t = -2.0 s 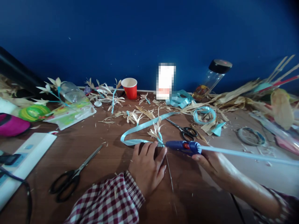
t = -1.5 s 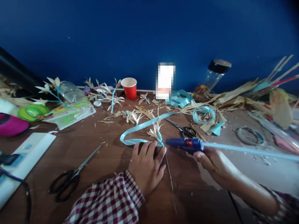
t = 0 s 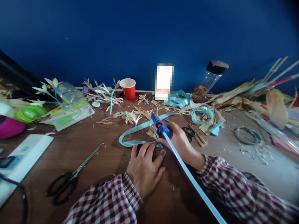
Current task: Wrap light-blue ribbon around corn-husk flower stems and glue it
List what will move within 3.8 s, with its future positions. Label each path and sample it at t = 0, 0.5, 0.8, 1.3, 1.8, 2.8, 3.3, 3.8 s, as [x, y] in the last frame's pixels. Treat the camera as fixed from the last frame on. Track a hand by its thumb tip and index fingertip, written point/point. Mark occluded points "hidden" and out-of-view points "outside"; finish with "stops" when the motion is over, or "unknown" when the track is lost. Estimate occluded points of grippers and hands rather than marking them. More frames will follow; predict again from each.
blue hot glue gun: [161, 127] [189, 147] [188, 151] [188, 153] [187, 152] [187, 149] [186, 151] [220, 137]
right hand: [160, 137]/[165, 130] [194, 155]/[188, 149] [193, 158]/[187, 152] [192, 159]/[188, 153] [193, 159]/[187, 156] [191, 156]/[187, 155] [191, 159]/[186, 154] [219, 146]/[218, 156]

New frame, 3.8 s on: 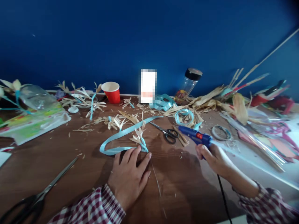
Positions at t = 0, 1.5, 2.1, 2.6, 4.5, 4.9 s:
blue hot glue gun: [198, 137] [228, 138] stops
left hand: [148, 170]/[151, 155] [148, 172]/[151, 155] [141, 160]/[142, 150] [138, 149]/[140, 146] [137, 156]/[138, 156] [139, 151]/[136, 160]
right hand: [197, 145]/[198, 154] [138, 142]/[143, 142] [139, 141]/[146, 142] [141, 140]/[145, 141] [139, 142]/[141, 143] [138, 144]/[143, 144]

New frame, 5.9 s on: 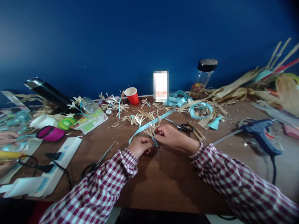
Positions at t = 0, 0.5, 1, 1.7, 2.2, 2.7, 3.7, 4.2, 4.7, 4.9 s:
corn-husk flower stem: [154, 135] [154, 136] [154, 136] [153, 137] [152, 137] [151, 139] [150, 136] [145, 132] [152, 122] [153, 123]
light-blue ribbon strip: [134, 134] [134, 134] [133, 134] [134, 135] [134, 136] [134, 135] [136, 136] [136, 134] [138, 129] [137, 130]
left hand: [154, 142]/[153, 146] [155, 145]/[154, 147] [155, 144]/[153, 147] [156, 145]/[153, 149] [154, 146]/[153, 149] [158, 153]/[154, 152] [155, 148]/[151, 154] [149, 143]/[148, 145] [158, 132]/[156, 134] [159, 131]/[157, 133]
right hand: [155, 137]/[156, 141] [157, 142]/[156, 140] [156, 141]/[155, 137] [156, 144]/[155, 141] [154, 144]/[154, 145] [156, 146]/[154, 147] [155, 143]/[155, 143] [153, 132]/[150, 133] [157, 130]/[157, 135] [158, 129]/[157, 133]

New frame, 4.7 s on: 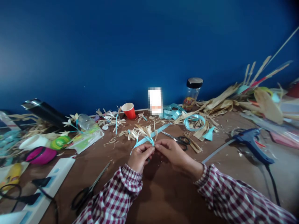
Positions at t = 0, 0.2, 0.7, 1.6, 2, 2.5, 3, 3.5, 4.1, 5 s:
corn-husk flower stem: [149, 138] [150, 138] [148, 141] [151, 142] [154, 138] [164, 125] [166, 125] [156, 133] [152, 139] [155, 138]
light-blue ribbon strip: [136, 146] [135, 146] [132, 147] [131, 148] [131, 146] [132, 148] [135, 145] [112, 156] stops
left hand: [156, 147]/[154, 150] [157, 146]/[155, 148] [154, 148]/[152, 152] [156, 151]/[156, 153] [151, 149]/[151, 151] [121, 153]/[122, 150] [130, 144]/[129, 133] [159, 141]/[160, 142] [159, 147]/[157, 150] [159, 145]/[160, 149]
right hand: [155, 146]/[154, 151] [155, 145]/[155, 148] [152, 147]/[154, 152] [155, 150]/[158, 154] [158, 146]/[160, 148] [169, 134]/[169, 136] [169, 134]/[171, 139] [160, 142]/[164, 147] [158, 147]/[159, 149] [161, 139]/[159, 138]

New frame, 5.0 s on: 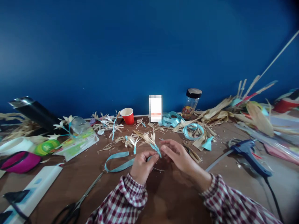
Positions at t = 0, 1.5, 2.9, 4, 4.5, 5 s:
corn-husk flower stem: [155, 146] [158, 149] [156, 148] [161, 147] [160, 148] [159, 148]
left hand: [159, 154]/[159, 158] [160, 154]/[157, 158] [159, 153]/[157, 158] [163, 159]/[164, 164] [163, 159]/[164, 163] [162, 158]/[162, 161]
right hand: [162, 147]/[160, 146] [162, 148]/[162, 152] [160, 151]/[159, 152] [163, 152]/[163, 149] [163, 152]/[163, 153] [162, 154]/[161, 151]

